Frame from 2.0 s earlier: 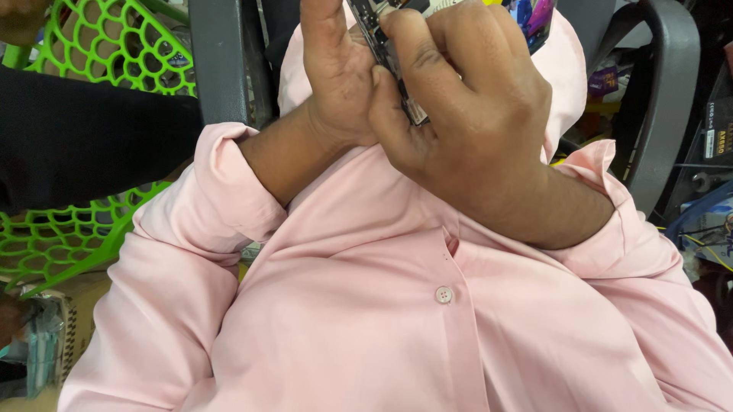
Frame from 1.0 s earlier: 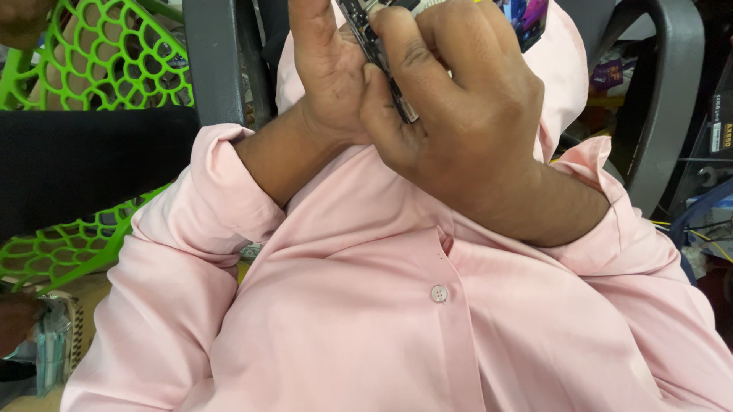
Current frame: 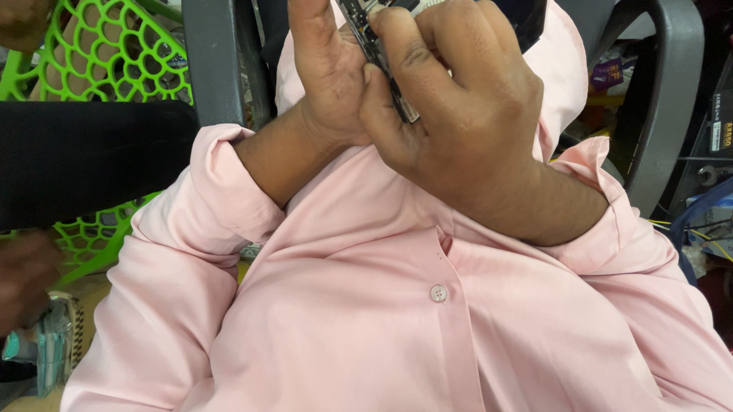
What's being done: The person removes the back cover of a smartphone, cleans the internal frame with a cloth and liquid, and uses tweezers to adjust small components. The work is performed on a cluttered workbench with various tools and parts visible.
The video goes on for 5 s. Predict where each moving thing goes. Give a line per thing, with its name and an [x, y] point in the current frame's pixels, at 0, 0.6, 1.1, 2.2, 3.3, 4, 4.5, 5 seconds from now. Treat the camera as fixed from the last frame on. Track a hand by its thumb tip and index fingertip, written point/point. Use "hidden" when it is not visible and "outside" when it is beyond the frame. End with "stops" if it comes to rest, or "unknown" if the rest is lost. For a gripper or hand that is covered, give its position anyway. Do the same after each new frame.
opened smartphone body: [407, 40] [387, 69] [388, 69] hidden hidden hidden hidden hidden
phone display panel: [523, 19] [500, 50] [500, 51] hidden hidden hidden hidden hidden
left hand: outside/[398, 45] [302, 19]/[386, 58] [302, 16]/[388, 53] outside unknown
right hand: [400, 94]/[383, 43] [389, 114]/[369, 70] [390, 110]/[370, 64] unknown

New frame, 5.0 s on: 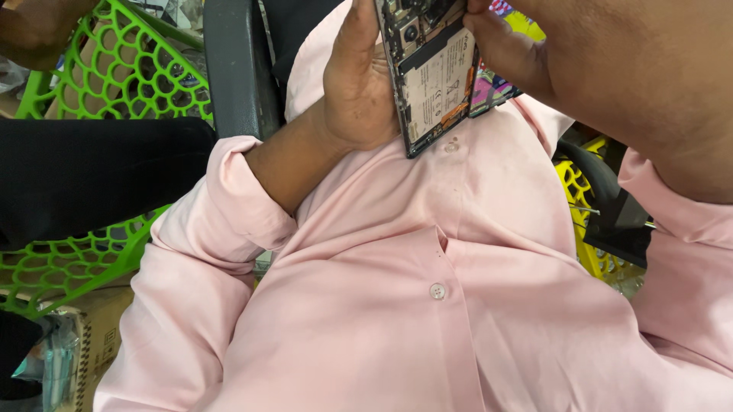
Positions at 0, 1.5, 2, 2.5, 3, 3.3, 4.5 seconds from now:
opened smartphone body: [429, 57] [268, 62] [273, 33] [277, 33] [280, 34] [279, 34] [287, 34]
phone display panel: [504, 51] [304, 54] [303, 26] [308, 22] [307, 23] [304, 23] [427, 10]
left hand: outside/[461, 26] [207, 36]/[254, 43] [219, 10]/[264, 16] [222, 10]/[269, 13] [226, 10]/[266, 17] [224, 11]/[263, 16] [229, 10]/outside
right hand: [510, 19]/[518, 5] [320, 76]/[314, 74] [326, 44]/[317, 42] [327, 43]/[314, 36] [321, 40]/[310, 36] [318, 39]/[305, 35] [427, 19]/[427, 5]

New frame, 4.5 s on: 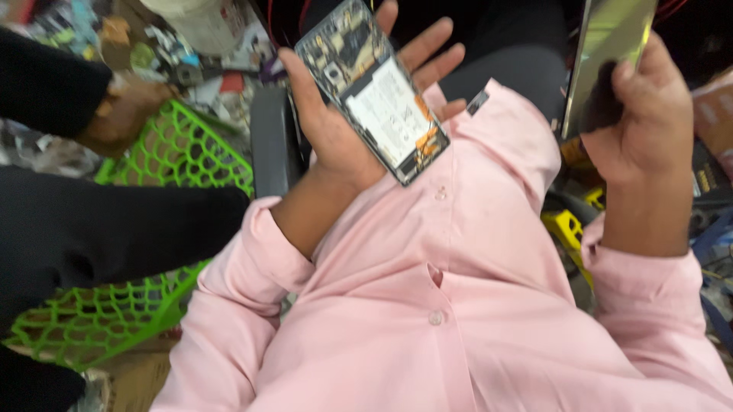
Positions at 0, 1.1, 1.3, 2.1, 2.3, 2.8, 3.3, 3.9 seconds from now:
opened smartphone body: [372, 94] outside outside outside outside outside outside outside
phone display panel: [607, 55] outside outside hidden hidden hidden hidden hidden
left hand: [279, 57]/[394, 16] outside outside outside outside outside outside outside
right hand: [609, 68]/[606, 48] outside outside outside outside outside [441, 15]/outside outside

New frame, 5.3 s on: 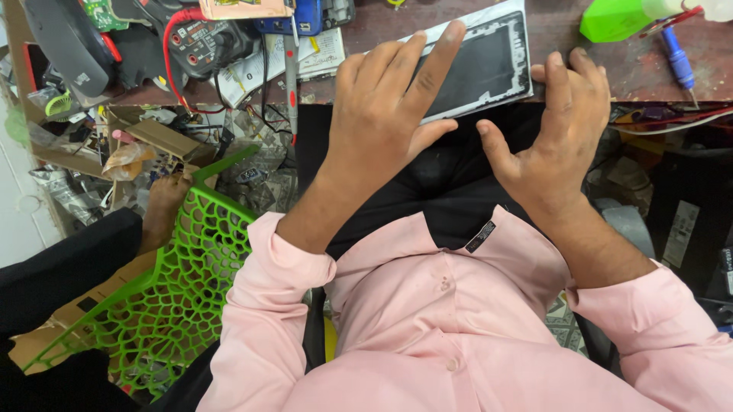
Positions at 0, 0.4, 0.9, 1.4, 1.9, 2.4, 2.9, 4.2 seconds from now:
left hand: [449, 132]/[448, 32] [347, 124]/[319, 89] [498, 298]/[462, 249] [547, 329]/[574, 247] [209, 298]/[230, 116] outside/[220, 251] [359, 402]/[409, 272] [490, 260]/[510, 214]
right hand: [484, 125]/[559, 66] [504, 139]/[523, 122] [441, 224]/[438, 218] [540, 199]/[548, 215] [386, 205]/[390, 175] [380, 208]/[387, 199] [290, 343]/[309, 162] [461, 216]/[389, 189]

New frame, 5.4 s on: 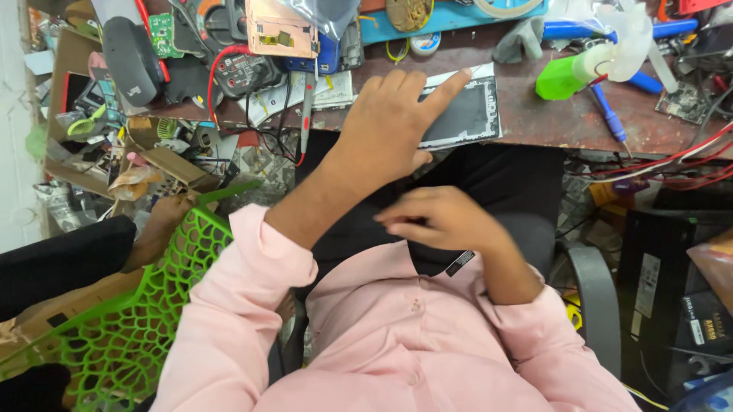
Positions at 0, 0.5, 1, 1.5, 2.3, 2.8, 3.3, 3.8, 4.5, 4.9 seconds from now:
opened smartphone body: [441, 114] [443, 148] [454, 165] [482, 144] [469, 131] [458, 124] [433, 119] stops
small gray cleaning cloth: [519, 41] [519, 41] [519, 41] [519, 41] [519, 41] [519, 41] [519, 41] [513, 49] [458, 121] [387, 107]
white padded envelope: [441, 97] [441, 97] [441, 97] [436, 108] [449, 109] [459, 111] [434, 112] stops
left hand: [423, 154]/[465, 72] [419, 150]/[482, 128] [446, 180]/[481, 179] [381, 165]/[375, 125] [402, 162]/[385, 144] [394, 153]/[399, 157] [368, 147]/[378, 151] [358, 133]/[400, 142] [363, 140]/[379, 137] [409, 174]/[369, 97]
right hand: [396, 229]/[388, 219] [557, 149]/[546, 143] [469, 197]/[465, 190] [490, 172]/[481, 160] [482, 153]/[474, 132] [459, 151]/[458, 143] [446, 165]/[429, 153] [501, 62]/[536, 45] [487, 131]/[486, 114] [414, 128]/[400, 113]

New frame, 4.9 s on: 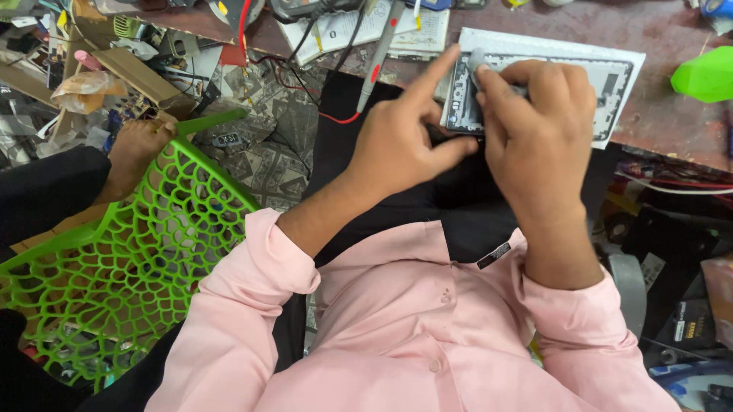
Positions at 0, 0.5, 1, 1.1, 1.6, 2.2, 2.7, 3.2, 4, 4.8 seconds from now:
small gray cleaning cloth: [483, 66] [478, 56] [563, 96] [547, 119] [505, 180] [482, 153] [479, 169] [485, 166] [470, 163] [468, 165]
left hand: [468, 151]/[448, 44] [465, 136]/[454, 42] [476, 142]/[439, 38] [475, 147]/[434, 38] [513, 188]/[509, 138] [491, 159]/[481, 129] [495, 176]/[494, 148] [505, 186]/[508, 144] [472, 179]/[471, 103] [436, 167]/[447, 151]
right hand: [500, 98]/[493, 76] [478, 94]/[465, 69] [573, 107]/[584, 90] [577, 120]/[582, 108] [530, 165]/[518, 166] [466, 188]/[503, 160] [484, 184]/[495, 170] [479, 200]/[495, 168] [489, 172]/[492, 142] [452, 193]/[462, 166]

